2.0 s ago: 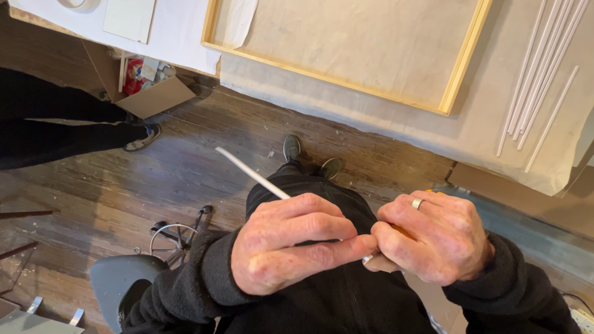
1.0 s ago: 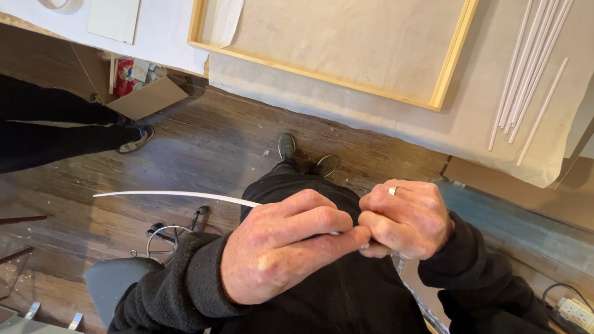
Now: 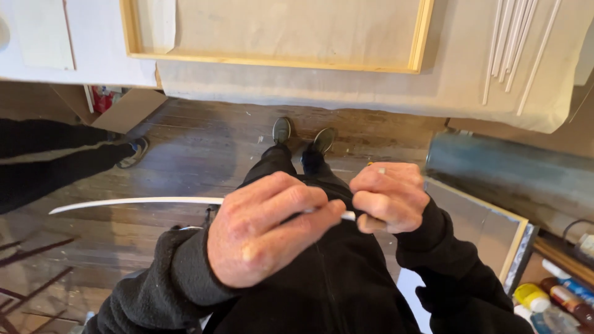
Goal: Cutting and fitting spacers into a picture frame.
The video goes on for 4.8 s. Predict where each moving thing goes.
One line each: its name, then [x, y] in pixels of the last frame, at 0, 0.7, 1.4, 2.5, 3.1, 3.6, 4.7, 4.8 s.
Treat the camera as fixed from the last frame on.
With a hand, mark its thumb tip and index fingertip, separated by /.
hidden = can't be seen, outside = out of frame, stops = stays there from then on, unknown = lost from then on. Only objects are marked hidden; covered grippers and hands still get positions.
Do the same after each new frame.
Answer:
long white spacer strip: [206, 200] [298, 113] [286, 115] [300, 117] [296, 118] stops
yellow and black utility knife: hidden [374, 160] [370, 149] [367, 147] [364, 148] [362, 147] stops
left hand: [331, 217]/[337, 210] [359, 114]/[363, 114] [357, 116]/[363, 115] [357, 119]/[362, 118] [355, 120]/[361, 119] stops
right hand: [348, 208]/[357, 202] [371, 155]/[373, 150] [363, 147]/[372, 134] [363, 144]/[368, 130] [360, 145]/[363, 135] [359, 143]/[361, 136] stops

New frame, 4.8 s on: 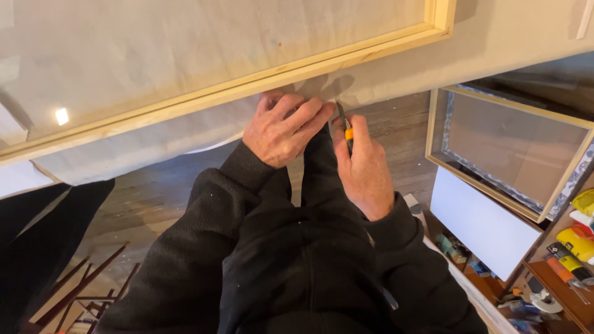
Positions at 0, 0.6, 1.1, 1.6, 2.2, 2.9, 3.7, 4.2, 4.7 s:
long white spacer strip: [233, 139] [233, 142] [234, 139] [233, 139] [232, 139] [231, 140] [232, 139] [233, 166] [236, 233]
yellow and black utility knife: [349, 137] [344, 141] [345, 140] [345, 143] [343, 141] [345, 144] [370, 113] [443, 207] outside
left hand: [318, 121]/[331, 106] [320, 121]/[333, 106] [321, 120]/[334, 106] [318, 123]/[332, 106] [317, 121]/[330, 106] [316, 122]/[331, 106] [314, 108]/[317, 103] [297, 156]/[293, 157] [264, 220]/[260, 213]
right hand: [339, 135]/[337, 127] [337, 137]/[338, 123] [339, 135]/[340, 125] [337, 137]/[337, 125] [335, 135]/[335, 129] [337, 138]/[337, 130] [345, 98]/[356, 98] [389, 179]/[436, 190] outside

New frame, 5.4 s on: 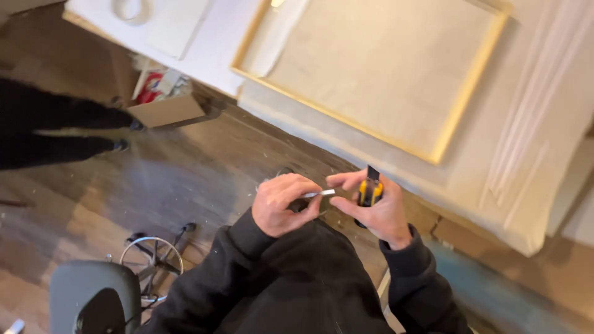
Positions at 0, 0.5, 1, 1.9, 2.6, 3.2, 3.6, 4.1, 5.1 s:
long white spacer strip: [311, 195] [337, 195] [345, 154] [345, 141] [354, 165] stops
yellow and black utility knife: [369, 191] [410, 209] [462, 227] [451, 223] [226, 120] [190, 99] [193, 97] stops
left hand: [321, 197]/[320, 192] [355, 203]/[358, 186] [306, 144]/[319, 134] [315, 129]/[322, 126] [197, 108]/[197, 92] [183, 85]/[182, 67] [194, 92]/[196, 82] [196, 94]/[200, 79] [197, 97]/[201, 81]
right hand: [329, 200]/[345, 189] [377, 195]/[393, 196] [466, 203]/[474, 204] [445, 201]/[454, 200] [225, 117]/[228, 97] [187, 99]/[199, 83] [192, 94]/[206, 82] [195, 94]/[208, 85] [195, 94]/[204, 81]

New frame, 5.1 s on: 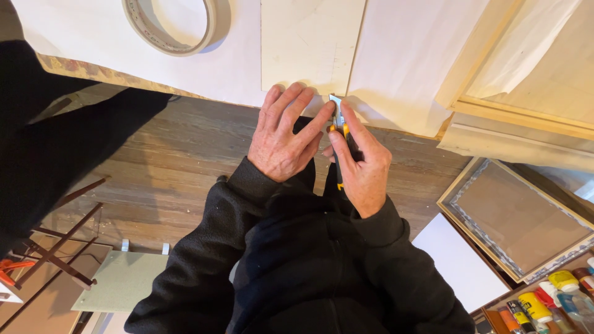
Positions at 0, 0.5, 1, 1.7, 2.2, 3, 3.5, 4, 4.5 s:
yellow and black utility knife: [341, 143] [342, 143] [342, 143] [344, 144] [344, 145] [346, 143] [350, 139] [350, 139] [356, 135]
left hand: [323, 123]/[334, 102] [323, 125]/[334, 103] [322, 124]/[329, 96] [319, 121]/[331, 98] [317, 124]/[327, 102] [323, 115]/[330, 95] stops

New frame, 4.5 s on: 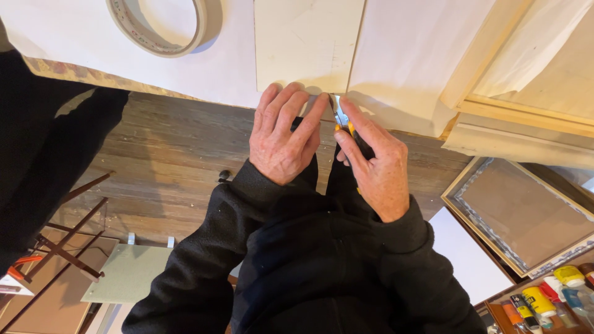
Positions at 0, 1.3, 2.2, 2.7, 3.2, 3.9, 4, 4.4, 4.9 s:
yellow and black utility knife: [350, 137] [347, 139] [347, 135] [348, 135] [347, 136] [344, 136] [349, 138] [441, 181] [514, 175]
small white piece of tape: hidden hidden hidden hidden [314, 101] [313, 101] [313, 103] [412, 140] [494, 133]
left hand: [317, 115]/[327, 95] [310, 119]/[320, 98] [309, 116]/[318, 97] [311, 120]/[319, 101] [310, 122]/[314, 102] [312, 130]/[308, 105] [313, 133]/[305, 107] [337, 141]/[331, 121] [481, 160]/[497, 142]
right hand: [336, 133]/[340, 101] [334, 134]/[335, 103] [331, 132]/[328, 101] [334, 135]/[329, 104] [331, 138]/[327, 106] [330, 140]/[326, 109] [337, 140]/[333, 109] [426, 178]/[437, 147] [502, 169]/[519, 142]

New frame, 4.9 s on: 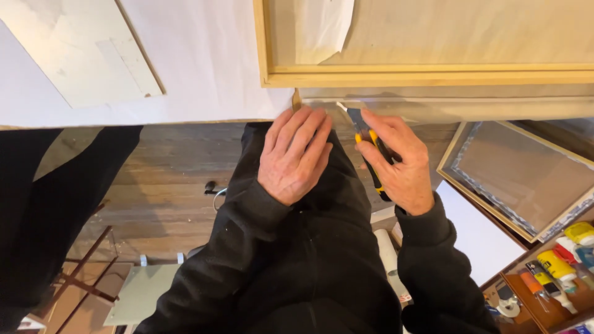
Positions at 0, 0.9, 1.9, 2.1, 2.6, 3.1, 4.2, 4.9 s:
long white spacer strip: [557, 99] [557, 99] [557, 99] [557, 99] [557, 99] [557, 99] [557, 99] [539, 95]
yellow and black utility knife: [371, 147] [373, 139] [371, 137] [371, 137] [370, 138] [372, 136] [379, 139] [381, 125]
left hand: [331, 138]/[331, 117] [333, 130]/[335, 103] [338, 132]/[336, 102] [340, 132]/[336, 100] [340, 131]/[335, 98] [334, 127]/[336, 95] [327, 125]/[337, 101] [324, 102]/[330, 88]
right hand: [361, 143]/[366, 112] [361, 136]/[361, 105] [360, 134]/[360, 102] [360, 134]/[360, 102] [359, 134]/[360, 102] [359, 131]/[360, 100] [368, 131]/[376, 101] [356, 114]/[370, 97]

